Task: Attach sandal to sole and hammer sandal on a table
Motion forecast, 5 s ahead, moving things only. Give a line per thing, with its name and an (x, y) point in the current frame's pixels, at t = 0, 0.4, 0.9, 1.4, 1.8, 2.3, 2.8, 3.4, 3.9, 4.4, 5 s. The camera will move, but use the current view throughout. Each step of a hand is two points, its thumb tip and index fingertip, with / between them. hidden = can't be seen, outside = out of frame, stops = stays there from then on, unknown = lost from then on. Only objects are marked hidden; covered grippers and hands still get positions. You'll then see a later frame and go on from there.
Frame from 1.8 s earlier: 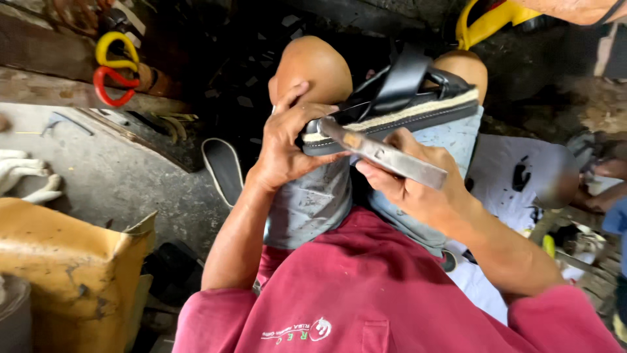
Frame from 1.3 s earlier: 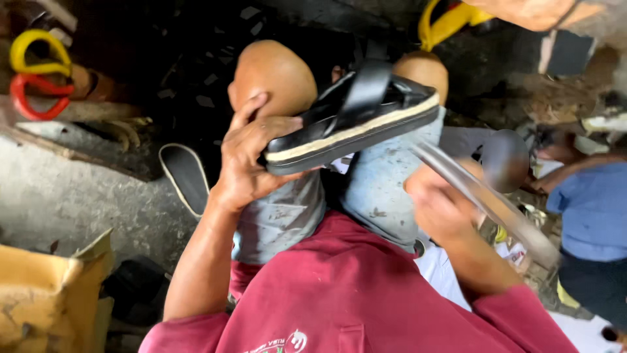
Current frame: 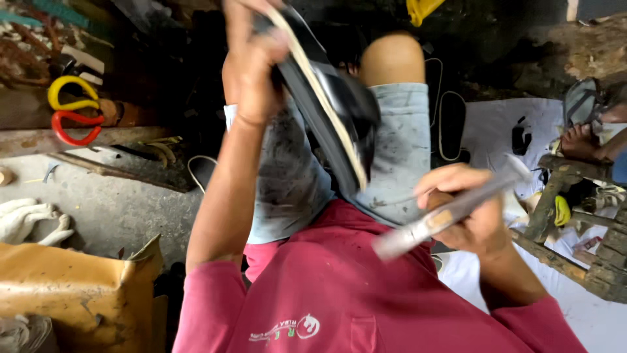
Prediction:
black cross-strap sandal: (323, 103) (347, 126) (350, 92) (344, 92) (346, 95) (335, 111) (337, 114) (342, 113) (360, 107) (357, 148) (375, 153)
cobbler's hammer with wooden handle: (451, 216) (424, 172) (408, 122) (394, 131) (414, 114) (395, 187) (389, 205) (403, 180) (428, 170) (454, 132) (457, 174)
left hand: (285, 45)/(267, 17) (328, 92)/(313, 74) (339, 42)/(340, 32) (335, 47)/(334, 33) (334, 91)/(323, 64) (322, 110)/(312, 93) (327, 109)/(316, 98) (336, 151)/(320, 91) (346, 144)/(375, 123) (350, 108)/(375, 119) (370, 117)/(383, 137)
right hand: (422, 212)/(428, 182) (399, 180)/(414, 157) (381, 137)/(406, 114) (372, 152)/(405, 135) (381, 125)/(405, 111) (393, 164)/(403, 169) (378, 196)/(404, 186) (394, 167)/(398, 169) (405, 161)/(423, 158) (419, 157)/(429, 135) (427, 189)/(446, 163)

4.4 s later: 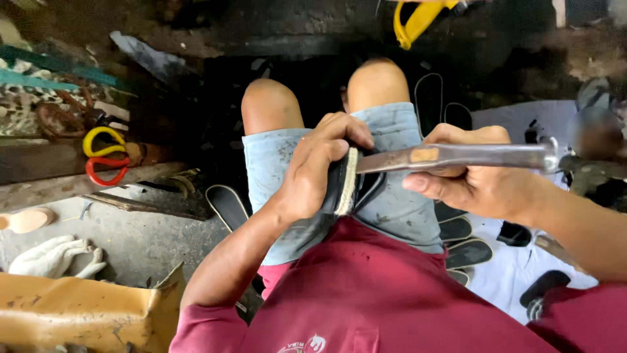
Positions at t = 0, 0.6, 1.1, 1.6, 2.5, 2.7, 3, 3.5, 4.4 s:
black cross-strap sandal: (351, 181) (367, 184) (365, 178) (364, 174) (363, 168) (368, 169) (366, 162) (348, 160) (349, 162)
cobbler's hammer with wooden handle: (441, 159) (452, 194) (468, 169) (473, 134) (451, 141) (456, 112) (452, 130) (416, 156) (415, 145)
left hand: (340, 147)/(365, 153) (360, 153)/(374, 168) (364, 119)/(382, 146) (362, 102)/(390, 133) (367, 90)/(385, 138) (373, 92)/(389, 141) (371, 87)/(386, 135) (340, 54)/(365, 105) (336, 65)/(364, 110)
right hand: (410, 184)/(419, 162) (424, 213)/(441, 186) (431, 189)/(448, 162) (433, 157)/(443, 140) (422, 161)/(430, 145) (428, 141)/(425, 130) (425, 148)/(435, 136) (404, 147)/(429, 140) (399, 153)/(432, 135)

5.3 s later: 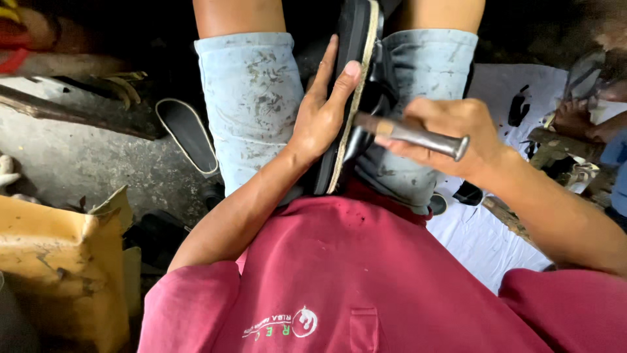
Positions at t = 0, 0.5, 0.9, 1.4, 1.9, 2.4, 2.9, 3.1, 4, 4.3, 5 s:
black cross-strap sandal: (361, 93) (355, 95) (347, 96) (336, 97) (348, 38) (415, 52) (416, 73) (405, 64) (384, 59) (378, 56) (406, 46)
cobbler's hammer with wooden handle: (404, 131) (396, 171) (383, 171) (388, 212) (422, 171) (391, 181) stops
left hand: (350, 69)/(333, 39) (343, 74)/(330, 54) (329, 69)/(334, 60) (311, 57)/(351, 62) outside (359, 82)/outside (347, 110)/(378, 16) (348, 95)/(376, 58) (255, 60)/outside (256, 44)/outside outside
right hand: (381, 145)/(411, 132) (375, 171)/(405, 161) (368, 179)/(393, 164) (373, 220)/(391, 201) (416, 198)/(429, 162) (419, 137)/(427, 125) (439, 177)/(440, 167) (436, 150)/(437, 136) (461, 47)/(516, 14) (449, 60)/(499, 21) (443, 101)/(480, 39)

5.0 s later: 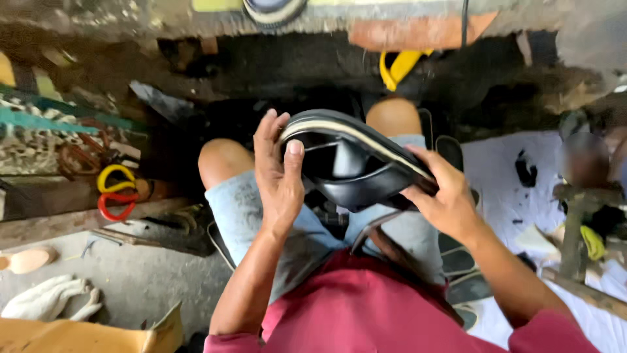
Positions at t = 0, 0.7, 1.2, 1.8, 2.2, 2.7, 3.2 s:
black cross-strap sandal: (358, 162) (418, 129) (367, 136) (361, 137) (387, 57) (391, 18) outside
black cross-strap sandal: (274, 10) (219, 19) (303, 167) (295, 159) (282, 83) (267, 44) outside
left hand: (287, 136)/(269, 110) (182, 57)/(161, 69) (294, 101)/(293, 100) (297, 185)/(263, 162) (272, 127)/(238, 97) (260, 98)/(217, 64) outside
right hand: (402, 187)/(408, 147) (443, 168)/(438, 152) (387, 171)/(389, 156) (381, 162)/(393, 142) (412, 101)/(427, 77) (416, 73)/(408, 73) (458, 31)/(438, 51)

